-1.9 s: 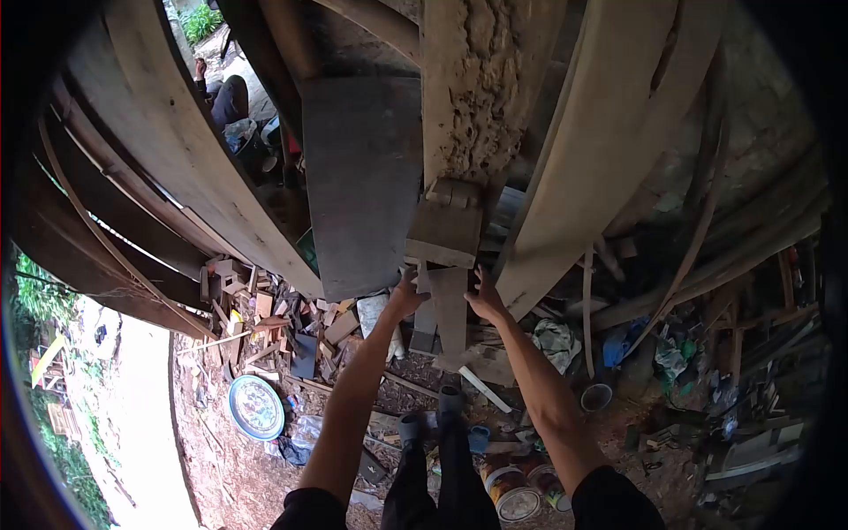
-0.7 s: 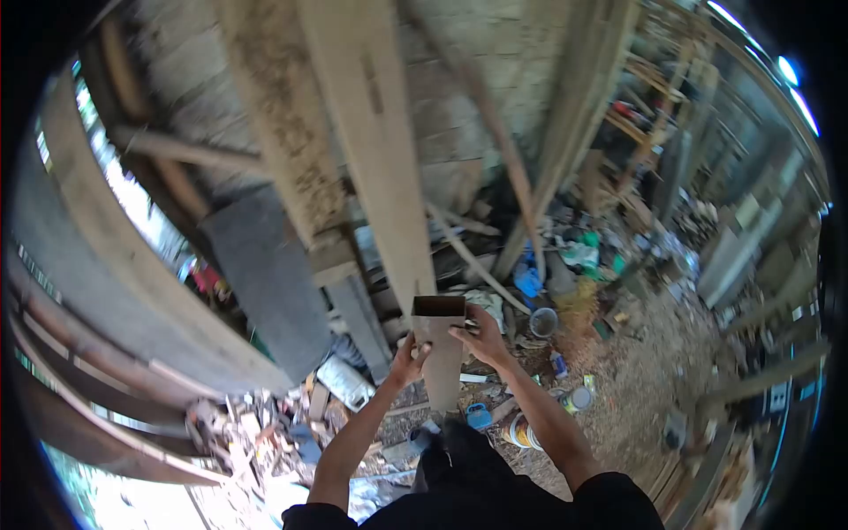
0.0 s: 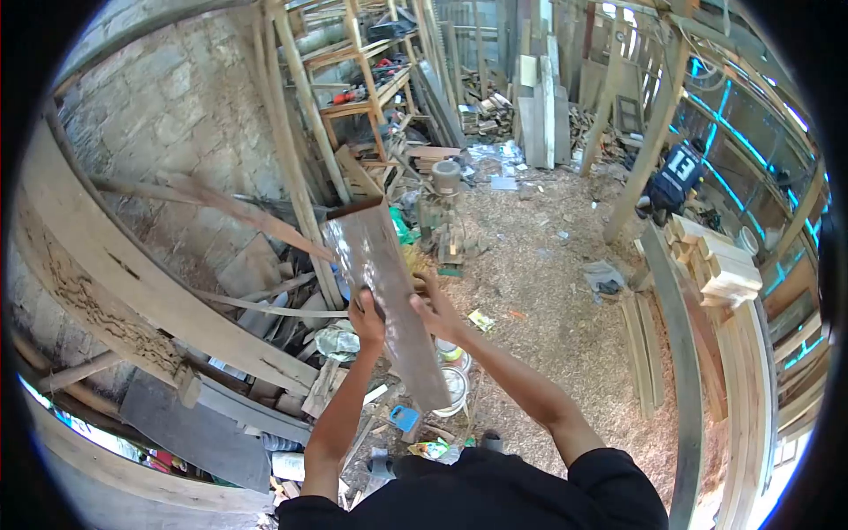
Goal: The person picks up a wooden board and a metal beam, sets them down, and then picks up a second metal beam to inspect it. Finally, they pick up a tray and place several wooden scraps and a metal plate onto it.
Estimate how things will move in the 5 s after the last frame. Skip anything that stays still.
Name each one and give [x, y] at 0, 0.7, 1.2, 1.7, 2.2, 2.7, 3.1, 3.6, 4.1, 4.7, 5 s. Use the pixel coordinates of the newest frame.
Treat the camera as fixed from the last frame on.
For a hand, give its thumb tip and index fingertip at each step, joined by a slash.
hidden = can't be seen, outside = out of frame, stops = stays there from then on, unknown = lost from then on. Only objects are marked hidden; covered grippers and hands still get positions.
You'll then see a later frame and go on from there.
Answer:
rusty rectangular metal tube: [390, 302] [604, 247] [596, 182] [581, 150] [571, 114] [571, 103] [561, 80] [522, 67] [501, 58] [482, 69] [477, 75]
left hand: [365, 291]/[368, 283] [589, 212]/[586, 212] [586, 185]/[583, 190] [575, 148]/[572, 156] [569, 113]/[562, 119] [569, 98]/[566, 104] [559, 77]/[555, 83] [519, 63]/[517, 67] [502, 62]/[499, 67] [482, 70]/[483, 75] [478, 75]/[478, 81]
right hand: [412, 299]/[417, 274] [623, 256]/[620, 250] [613, 179]/[611, 183] [594, 150]/[593, 152] [582, 112]/[575, 113] [579, 101]/[575, 103] [566, 84]/[564, 88] [530, 68]/[525, 72] [510, 56]/[505, 59] [491, 70]/[488, 73] [485, 73]/[483, 77]

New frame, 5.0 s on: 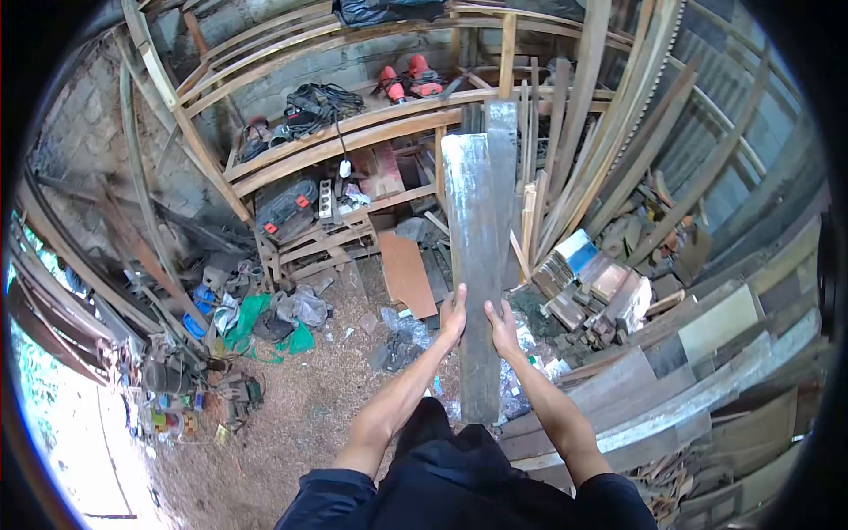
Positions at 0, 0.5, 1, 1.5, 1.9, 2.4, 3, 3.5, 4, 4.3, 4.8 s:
rusty rectangular metal tube: [477, 278] [441, 259] [443, 277] [460, 291] [461, 290] [455, 274] [461, 238] [461, 242] [465, 233] [470, 229] [468, 236]
left hand: [460, 286]/[466, 293] [431, 264]/[439, 275] [444, 277]/[428, 276] [461, 296]/[446, 292] [461, 292]/[449, 290] [455, 285]/[450, 288] [461, 247]/[452, 247] [463, 252]/[453, 250] [461, 240]/[454, 242] [459, 237]/[458, 244] [456, 281]/[457, 289]
right hand: [488, 303]/[495, 298] [455, 267]/[456, 266] [451, 274]/[458, 274] [465, 286]/[468, 286] [467, 285]/[469, 283] [467, 289]/[471, 285] [471, 259]/[475, 250] [470, 254]/[474, 242] [471, 244]/[477, 237] [475, 235]/[479, 237] [485, 263]/[484, 262]

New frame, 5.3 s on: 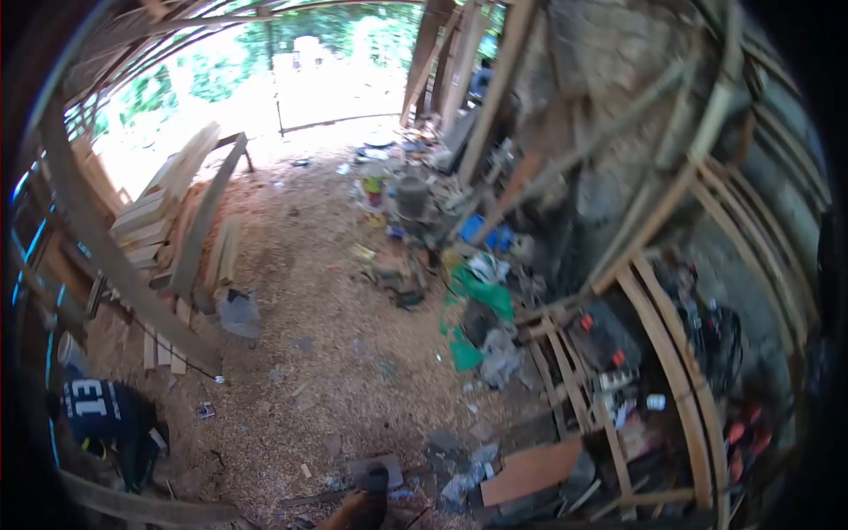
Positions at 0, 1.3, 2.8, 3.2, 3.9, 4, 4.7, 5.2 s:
left hand: [371, 493]/[376, 495] [282, 346]/[285, 352] [252, 200]/[251, 206] [263, 174]/[264, 178] [284, 134]/[284, 137] [284, 133]/[284, 136] [296, 119]/[295, 122] [319, 100]/[318, 104]
right hand: [464, 507]/[461, 508] [365, 274]/[367, 280] [324, 169]/[325, 173] [330, 159]/[334, 163] [335, 145]/[337, 148] [335, 136]/[336, 140] [341, 122]/[341, 125] [345, 120]/[345, 122]

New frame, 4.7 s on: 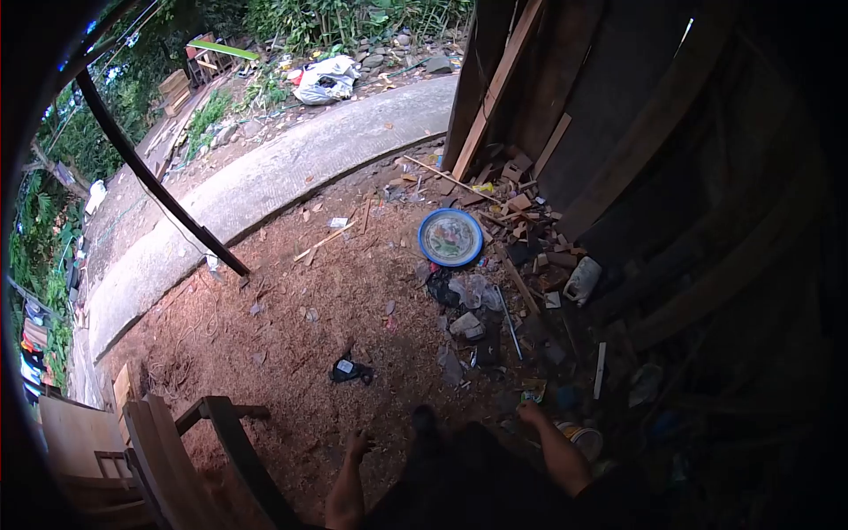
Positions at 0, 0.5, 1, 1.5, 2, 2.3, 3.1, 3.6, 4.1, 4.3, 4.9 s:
left hand: [368, 430]/[370, 431] [364, 305]/[362, 309] [389, 239]/[379, 239] [425, 215]/[424, 215] [461, 224]/[464, 226] [482, 221]/[482, 220] [602, 240]/[598, 245] [633, 235]/[627, 240] [687, 220]/[680, 224] [696, 224]/[686, 228] [699, 238]/[691, 243]
right hand: [517, 408]/[517, 408] [485, 355]/[486, 356] [480, 288]/[493, 294] [454, 299]/[457, 322] [456, 315]/[453, 333] [502, 324]/[499, 341] [612, 299]/[602, 308] [654, 309]/[646, 316] [703, 267]/[699, 275] [706, 261]/[702, 269] [707, 251]/[702, 259]

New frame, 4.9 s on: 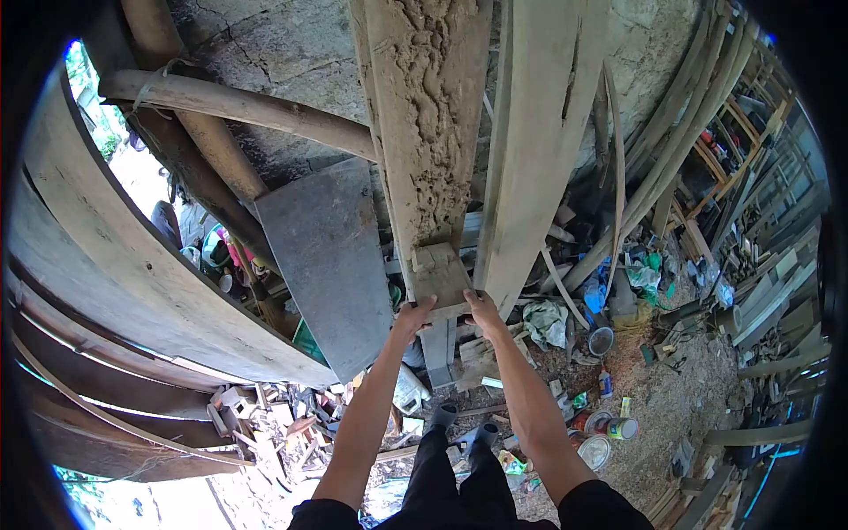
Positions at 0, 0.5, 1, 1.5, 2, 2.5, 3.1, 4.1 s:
gray beam with notched wooden block top: [440, 285] [450, 321] [456, 368] [467, 390] [461, 391] [449, 388] [442, 390] [593, 476]
left hand: [435, 297]/[431, 303] [450, 342]/[440, 343] [430, 371]/[434, 369] [437, 368]/[437, 370] [433, 360]/[441, 357] [430, 349]/[443, 351] [432, 356]/[441, 350] [616, 464]/[625, 445]
right hand: [466, 289]/[469, 292] [481, 334]/[483, 328] [491, 391]/[500, 368] [488, 361]/[487, 347] [479, 356]/[476, 344] [499, 360]/[483, 355] [472, 376]/[480, 352] unknown

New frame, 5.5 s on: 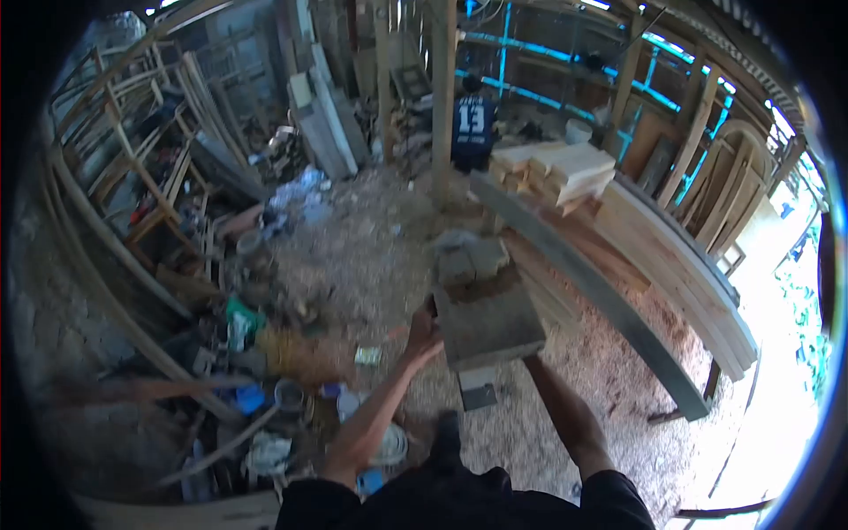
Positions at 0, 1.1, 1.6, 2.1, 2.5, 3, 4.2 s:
gray beam with notched wooden block top: [485, 313] [379, 151] [353, 131] [342, 110] [328, 102] [326, 95] [314, 97]
left hand: [461, 319]/[451, 297] [367, 153]/[357, 150] [341, 134]/[335, 131] [332, 113]/[328, 111] [320, 107]/[315, 105] [316, 99]/[314, 97] [308, 99]/[305, 98]

